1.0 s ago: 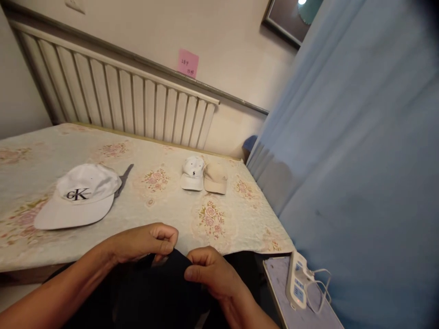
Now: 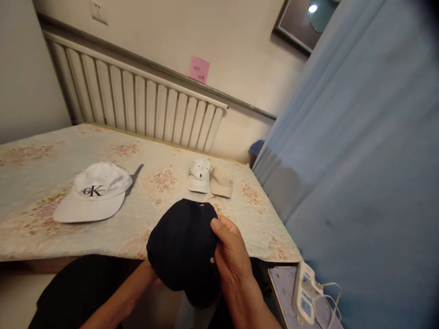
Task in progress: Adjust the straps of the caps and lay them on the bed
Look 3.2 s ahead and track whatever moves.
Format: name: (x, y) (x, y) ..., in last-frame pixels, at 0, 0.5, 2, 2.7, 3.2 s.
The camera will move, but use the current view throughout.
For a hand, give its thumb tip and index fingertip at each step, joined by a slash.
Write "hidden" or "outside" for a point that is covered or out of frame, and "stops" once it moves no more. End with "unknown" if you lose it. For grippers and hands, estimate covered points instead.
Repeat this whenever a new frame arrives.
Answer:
dark navy baseball cap: (185, 249) (184, 247) (198, 229) (199, 237) (198, 245)
right hand: (213, 219)/(209, 222) (214, 209)/(209, 208) (218, 224)/(217, 209) (220, 228)/(221, 211) (223, 233)/(222, 216)

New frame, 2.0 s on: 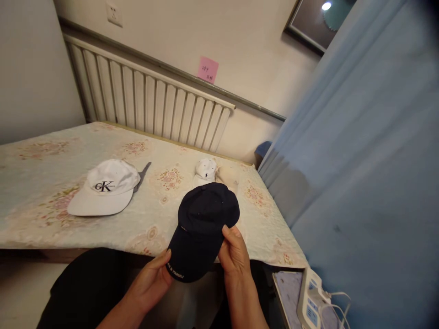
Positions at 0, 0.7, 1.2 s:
dark navy baseball cap: (204, 228) (205, 236) (203, 244)
left hand: (176, 252)/(178, 238) (173, 251)/(179, 241) (178, 246)/(188, 237)
right hand: (224, 225)/(223, 209) (226, 229)/(226, 211) (228, 233)/(228, 217)

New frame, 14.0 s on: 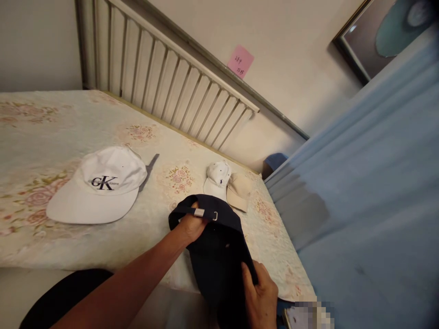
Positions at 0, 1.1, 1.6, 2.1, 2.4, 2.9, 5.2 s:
dark navy baseball cap: (216, 253) (206, 224) (201, 221) (217, 228) (218, 224) (221, 222) (224, 239)
right hand: (246, 263)/(242, 265) (243, 271)/(237, 252) (241, 264)/(237, 255) (253, 254)/(250, 247) (246, 257)/(242, 248) (245, 266)/(239, 250) (236, 259)/(229, 250)

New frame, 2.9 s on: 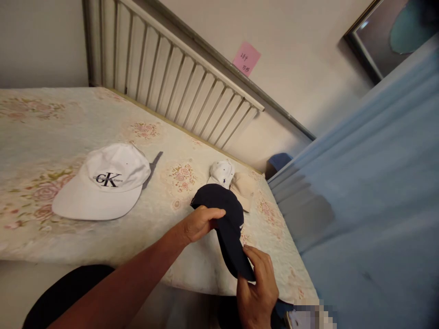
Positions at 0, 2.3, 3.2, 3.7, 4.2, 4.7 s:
dark navy baseball cap: (225, 222) (227, 239) (225, 243) (226, 245) (226, 254) (225, 255)
left hand: (226, 212)/(233, 213) (216, 217)/(229, 211) (213, 208)/(226, 213) (213, 211)/(225, 217) (213, 215)/(227, 223) (214, 218)/(228, 226)
right hand: (249, 268)/(243, 251) (239, 260)/(232, 250) (246, 253)/(243, 245) (250, 248)/(244, 241) (253, 250)/(250, 242) (251, 249)/(247, 242)

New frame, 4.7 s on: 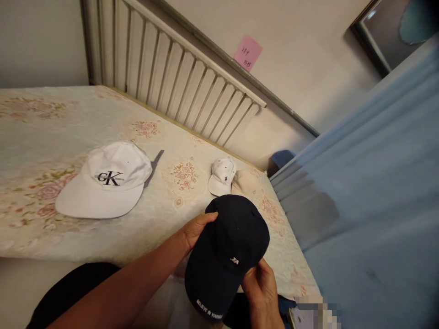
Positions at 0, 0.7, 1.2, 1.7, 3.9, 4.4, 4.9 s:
left hand: (216, 216)/(230, 224) (217, 223)/(230, 217) (216, 224)/(229, 215) (216, 220)/(229, 216) (215, 219)/(224, 210) (218, 225)/(227, 224) (216, 221)/(227, 221)

